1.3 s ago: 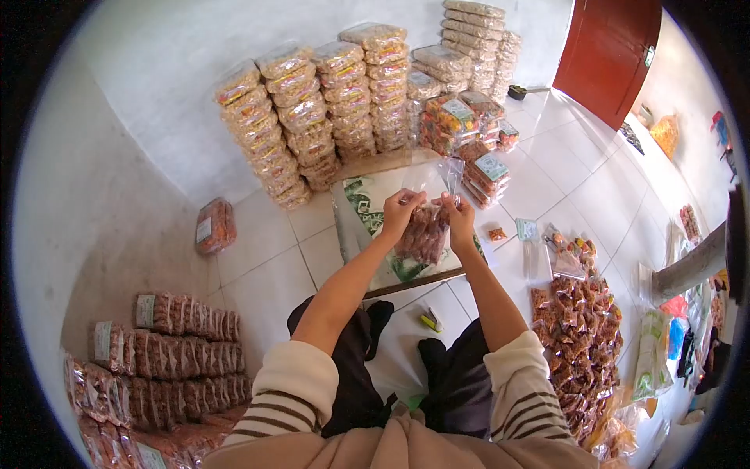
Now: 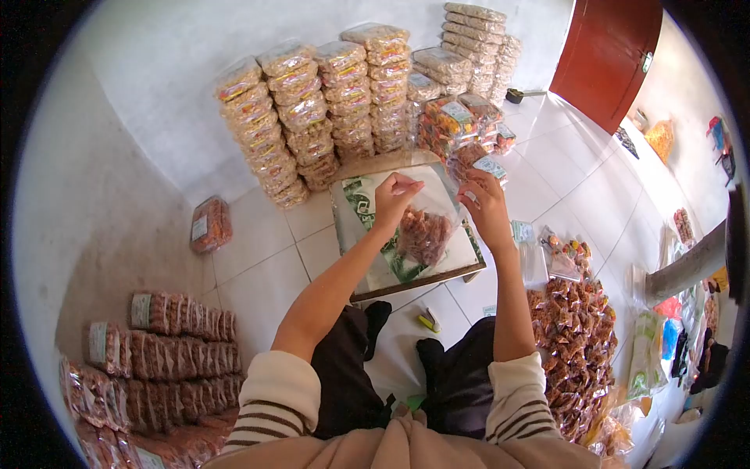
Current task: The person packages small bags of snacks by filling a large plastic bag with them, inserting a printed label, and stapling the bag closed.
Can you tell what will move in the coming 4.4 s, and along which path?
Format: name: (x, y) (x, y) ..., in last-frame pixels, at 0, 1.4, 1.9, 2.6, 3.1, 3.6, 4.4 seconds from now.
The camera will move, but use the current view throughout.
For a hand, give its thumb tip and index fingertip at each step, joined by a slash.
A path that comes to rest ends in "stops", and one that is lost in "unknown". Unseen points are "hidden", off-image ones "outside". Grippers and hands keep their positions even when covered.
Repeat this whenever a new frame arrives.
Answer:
left hand: (421, 186)/(413, 186) (414, 225)/(408, 198) (415, 221)/(413, 201) (417, 218)/(414, 203) (424, 218)/(421, 205) (432, 214)/(427, 207) (436, 186)/(422, 168)
right hand: (458, 200)/(466, 191) (439, 226)/(466, 199) (439, 227)/(460, 200) (431, 224)/(445, 203) (435, 222)/(440, 206) (439, 217)/(442, 210) (440, 233)/(444, 215)

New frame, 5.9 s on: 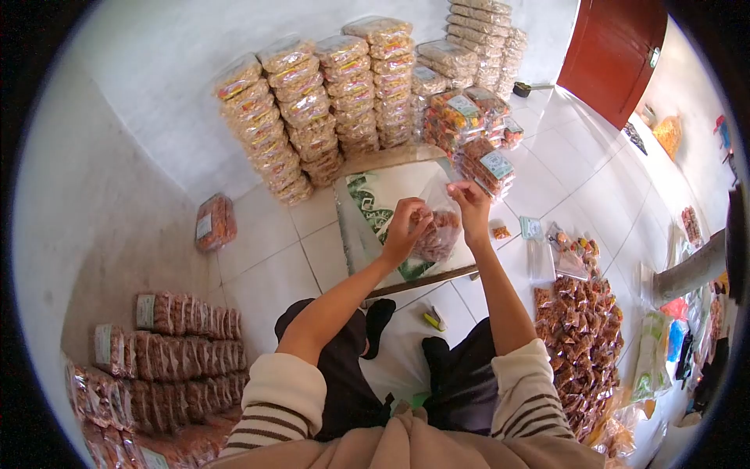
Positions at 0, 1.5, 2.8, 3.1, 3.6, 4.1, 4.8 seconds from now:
clear plastic bag of brown snack packets with label: (437, 233) (437, 233) (431, 231) (429, 231) (426, 233) (418, 236) (414, 234)
left hand: (432, 220)/(424, 209) (442, 197)/(440, 194) (431, 180)/(419, 190) (426, 172)/(415, 184) (416, 179)/(405, 172) (405, 179)/(396, 173) (421, 215)/(414, 198)
right hand: (449, 187)/(450, 188) (445, 183)/(450, 185) (447, 191)/(445, 199) (441, 191)/(441, 198) (427, 201)/(432, 203) (421, 218)/(424, 208) (424, 219)/(425, 210)

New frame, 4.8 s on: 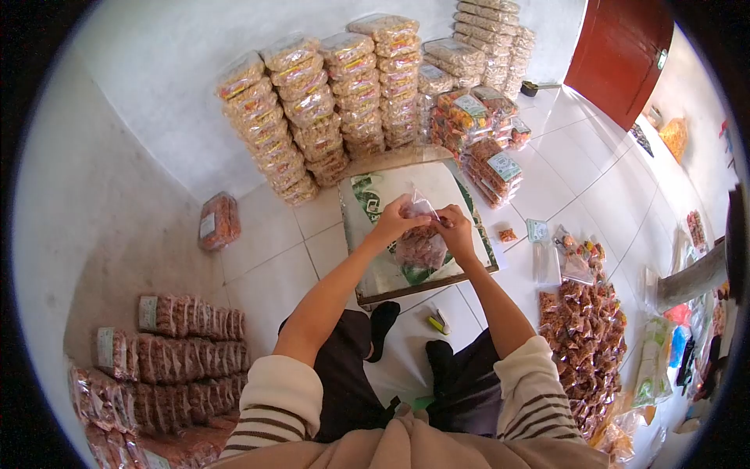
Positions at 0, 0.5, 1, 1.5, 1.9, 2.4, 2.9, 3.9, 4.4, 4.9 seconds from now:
left hand: (427, 221)/(421, 202) (420, 208)/(414, 209) (425, 212)/(418, 210) (415, 205)/(411, 208) (407, 199)/(405, 200) (407, 201)/(410, 205) (416, 198)/(405, 200) (411, 208)/(409, 195) (427, 219)/(424, 204) (423, 212)/(417, 206)
right hand: (430, 224)/(432, 215) (439, 216)/(440, 210) (419, 202)/(423, 196) (430, 222)/(433, 212) (430, 212)/(429, 203) (431, 215)/(425, 208) (433, 218)/(428, 212) (437, 210)/(434, 206) (437, 209)/(434, 206) (433, 203)/(431, 197)

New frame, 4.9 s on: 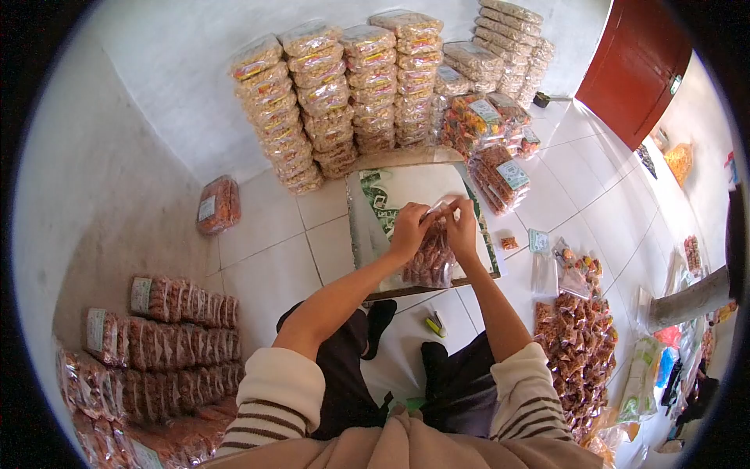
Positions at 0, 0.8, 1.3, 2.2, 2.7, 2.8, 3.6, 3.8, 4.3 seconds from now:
right hand: (446, 206)/(445, 200) (440, 208)/(443, 206) (440, 206)/(444, 207) (449, 201)/(452, 191) (438, 210)/(436, 195) (437, 211)/(434, 197) (439, 211)/(443, 204) (438, 216)/(440, 203) (440, 222)/(442, 213)

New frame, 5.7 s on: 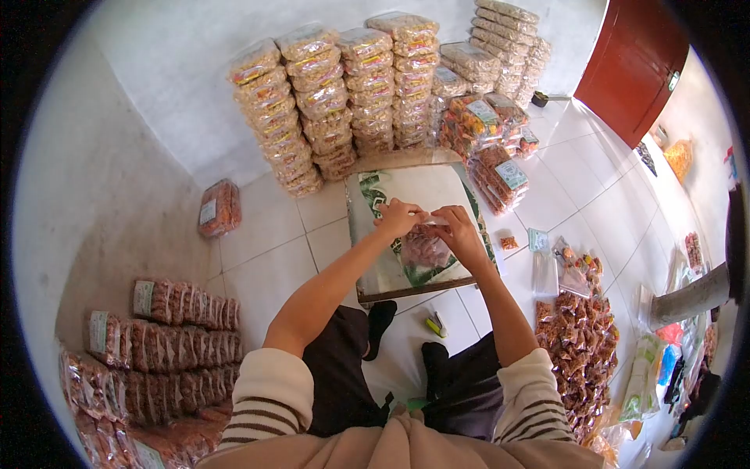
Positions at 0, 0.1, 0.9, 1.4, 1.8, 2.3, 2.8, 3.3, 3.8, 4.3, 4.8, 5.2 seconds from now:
clear plastic bag of brown snack packets with label: (427, 245) (427, 245) (428, 248) (429, 247) (430, 249) (432, 250) (433, 251) (429, 258) (430, 257) (427, 258) stops
left hand: (425, 218)/(422, 216) (426, 218)/(423, 216) (430, 232)/(433, 219) (427, 233)/(428, 223) (428, 228)/(425, 223) (432, 227)/(427, 227) (432, 229)/(426, 227) (432, 236)/(418, 233) (433, 227)/(427, 226) (432, 230)/(427, 231) (437, 231)/(431, 227) (428, 248)/(435, 237)
right hand: (435, 231)/(436, 216) (436, 231)/(437, 217) (444, 232)/(441, 224) (447, 231)/(442, 224) (449, 228)/(447, 227) (474, 215)/(476, 213) (455, 230)/(455, 222) (441, 239)/(443, 238) (443, 229)/(443, 232) (440, 245)/(439, 238) (446, 245)/(445, 239) (449, 246)/(445, 237)

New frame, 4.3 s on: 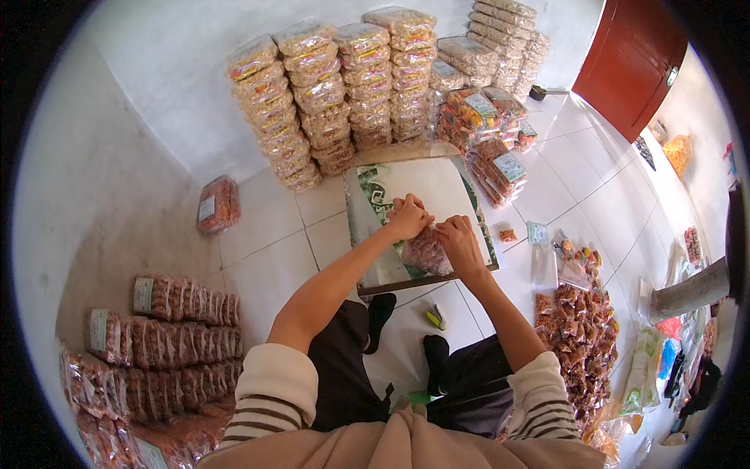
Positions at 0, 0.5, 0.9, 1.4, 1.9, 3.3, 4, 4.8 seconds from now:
clear plastic bag of brown snack packets with label: (427, 250) (430, 252) (430, 254) (432, 253) (434, 253) (435, 247) (442, 245) (444, 250)
yellow-green stapler: (435, 317) (435, 317) (435, 317) (435, 317) (435, 317) (435, 317) (435, 317) (449, 299)
left hand: (431, 222)/(426, 223) (436, 223)/(430, 219) (427, 240)/(434, 229) (432, 234)/(429, 227) (435, 230)/(432, 226) (433, 277)/(432, 282) (440, 277)/(438, 278) (444, 280)/(440, 284)
right hand: (439, 236)/(437, 229) (445, 237)/(444, 230) (448, 237)/(444, 228) (447, 232)/(446, 228) (454, 239)/(456, 231) (446, 282)/(442, 278) (430, 316)/(446, 302) (456, 284)/(447, 285)

